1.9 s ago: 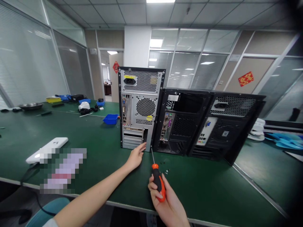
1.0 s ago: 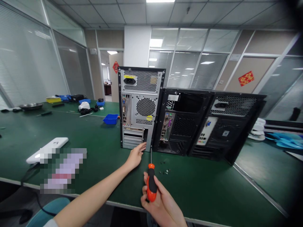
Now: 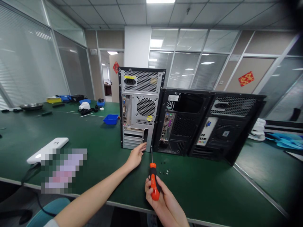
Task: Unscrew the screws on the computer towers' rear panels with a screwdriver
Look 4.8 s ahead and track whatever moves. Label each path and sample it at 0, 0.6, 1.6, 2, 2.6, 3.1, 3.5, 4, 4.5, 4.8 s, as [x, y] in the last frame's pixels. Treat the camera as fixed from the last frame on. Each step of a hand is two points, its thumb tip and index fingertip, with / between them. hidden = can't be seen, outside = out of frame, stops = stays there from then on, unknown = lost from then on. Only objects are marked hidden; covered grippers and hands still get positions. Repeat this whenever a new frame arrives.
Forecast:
right hand: [154, 177]/[151, 176] [155, 177]/[149, 174] [159, 177]/[151, 174] [157, 177]/[151, 174] [159, 175]/[150, 172] [160, 177]/[152, 175] [160, 181]/[155, 176] [159, 178]/[152, 174] [163, 178]/[154, 173] [160, 178]/[153, 174]

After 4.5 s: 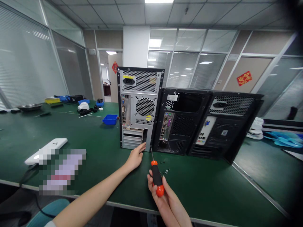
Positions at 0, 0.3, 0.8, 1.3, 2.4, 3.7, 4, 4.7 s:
right hand: [162, 177]/[153, 172] [159, 178]/[152, 173] [159, 179]/[152, 176] [159, 181]/[153, 176] [159, 180]/[152, 177] [157, 181]/[152, 177] [155, 183]/[152, 177] [157, 184]/[153, 177]

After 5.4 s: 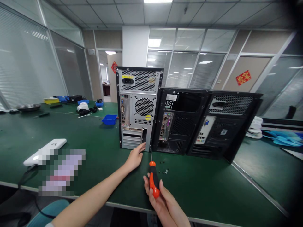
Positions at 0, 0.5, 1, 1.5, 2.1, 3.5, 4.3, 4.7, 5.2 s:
right hand: [161, 180]/[150, 176] [157, 180]/[151, 178] [156, 182]/[153, 180] [154, 184]/[152, 180] [154, 174]/[148, 173] [153, 166]/[153, 169] [155, 168]/[150, 169] [154, 169]/[148, 168] [153, 170]/[147, 167]

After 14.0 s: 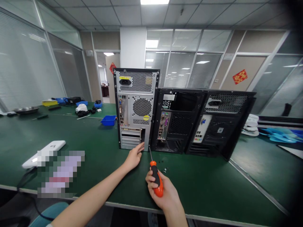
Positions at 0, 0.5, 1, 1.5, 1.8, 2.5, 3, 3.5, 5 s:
right hand: [154, 169]/[153, 168] [155, 165]/[152, 166] [152, 166]/[150, 167] [152, 167]/[147, 166] [152, 168]/[146, 166] [154, 168]/[148, 165] [155, 169]/[152, 169] [154, 170]/[153, 167] [154, 165]/[152, 166]

